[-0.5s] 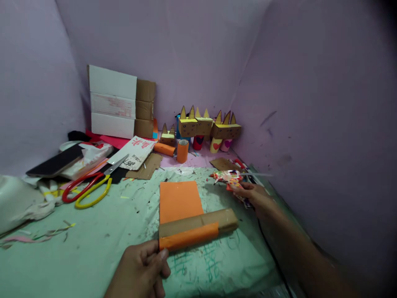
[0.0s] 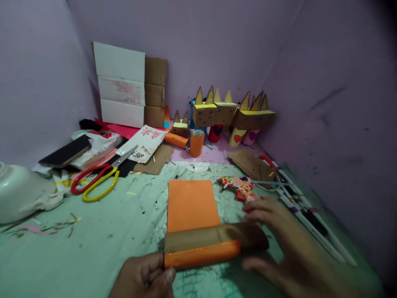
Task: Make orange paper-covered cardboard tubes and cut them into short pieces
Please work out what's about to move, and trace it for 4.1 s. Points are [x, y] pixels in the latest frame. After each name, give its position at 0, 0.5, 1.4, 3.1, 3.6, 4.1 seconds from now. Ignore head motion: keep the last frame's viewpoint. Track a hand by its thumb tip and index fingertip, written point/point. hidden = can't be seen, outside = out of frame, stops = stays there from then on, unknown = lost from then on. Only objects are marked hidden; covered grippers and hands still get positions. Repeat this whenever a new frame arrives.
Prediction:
cardboard tube with orange paper: [212, 246] [212, 246] [208, 240] [212, 241] [197, 242] [244, 236]
right hand: [242, 243]/[242, 213] [235, 254]/[229, 223] [230, 257]/[234, 222] [231, 240]/[227, 212] unknown

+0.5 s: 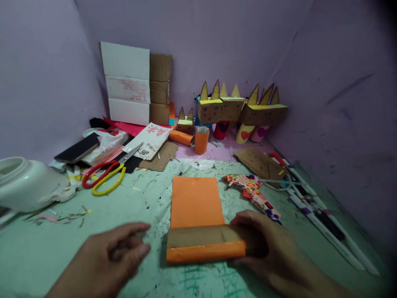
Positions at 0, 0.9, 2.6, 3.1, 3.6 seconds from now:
cardboard tube with orange paper: [216, 243] [211, 238] [215, 239] [200, 239] [248, 236]
left hand: [152, 229]/[150, 219] [194, 178]/[195, 181] [235, 261]/[225, 267] [228, 235]/[229, 249] [237, 243]/[217, 233]
right hand: [239, 253]/[233, 222] [234, 256]/[239, 221] [235, 239]/[231, 211] unknown

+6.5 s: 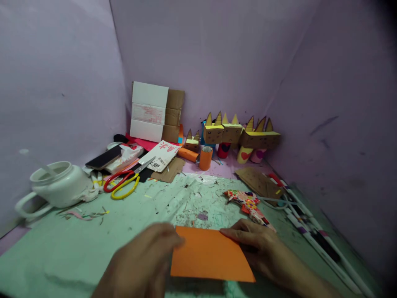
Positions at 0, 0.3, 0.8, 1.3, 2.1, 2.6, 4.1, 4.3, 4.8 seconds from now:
cardboard tube with orange paper: [216, 248] [212, 238] [188, 207] [188, 213] [170, 211] [201, 232] [195, 207] [194, 205] [186, 207]
left hand: [165, 254]/[185, 232] [187, 253]/[196, 212] [175, 213]/[181, 197] [177, 207]/[184, 190] [170, 195]/[177, 191] [193, 233]/[212, 233] [194, 193]/[198, 190] [191, 204]/[192, 184] [193, 212]/[195, 204]
right hand: [228, 248]/[215, 239] [226, 249]/[214, 236] [199, 235]/[194, 204] [199, 231]/[191, 214] [205, 208]/[190, 205] [214, 179]/[192, 187] [202, 182]/[194, 184] [209, 190]/[193, 173] [201, 201]/[186, 176]

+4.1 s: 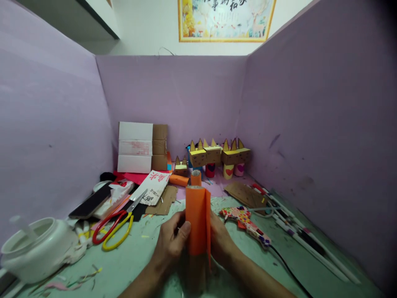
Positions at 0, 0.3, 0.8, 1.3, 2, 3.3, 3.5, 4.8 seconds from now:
cardboard tube with orange paper: [197, 236] [195, 233] [189, 238] [187, 229] [172, 206] [195, 222] [195, 226] [192, 233]
left hand: [193, 221]/[196, 217] [192, 233]/[189, 213] [196, 241]/[196, 232] [188, 222]/[187, 209] [162, 203]/[162, 198] [190, 223]/[184, 211] [178, 215]/[182, 222] [179, 215]/[178, 222]
right hand: [198, 208]/[191, 212] [206, 215]/[189, 202] [201, 228]/[184, 206] [200, 209]/[184, 199] [195, 217]/[192, 200] [188, 227]/[190, 211] [193, 226]/[187, 213] [195, 231]/[185, 215]

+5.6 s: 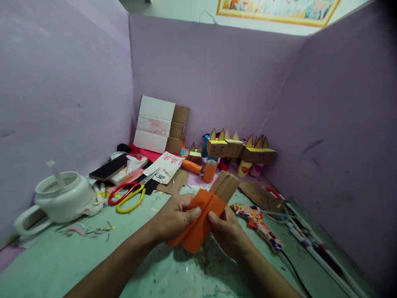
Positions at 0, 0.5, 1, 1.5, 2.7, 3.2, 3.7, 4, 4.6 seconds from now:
cardboard tube with orange paper: [210, 213] [215, 206] [215, 206] [206, 214] [222, 197] [226, 195] [234, 191] [239, 187] [258, 180]
red and yellow handled scissors: [133, 192] [133, 192] [133, 192] [133, 192] [133, 192] [140, 189] [141, 183] [160, 182] [195, 208]
left hand: [208, 212]/[209, 219] [200, 208]/[197, 208] [199, 208]/[194, 210] [203, 212]/[203, 213] [157, 192]/[156, 189] [132, 200]/[137, 191] [138, 187]/[131, 178] [162, 180]/[155, 175] [179, 214]/[184, 191]
right hand: [209, 214]/[199, 198] [217, 204]/[209, 188] [217, 204]/[210, 187] [205, 217]/[195, 199] [222, 191]/[222, 187] [228, 189]/[225, 186] [241, 184]/[233, 185] [245, 181]/[239, 180] [266, 180]/[259, 175]

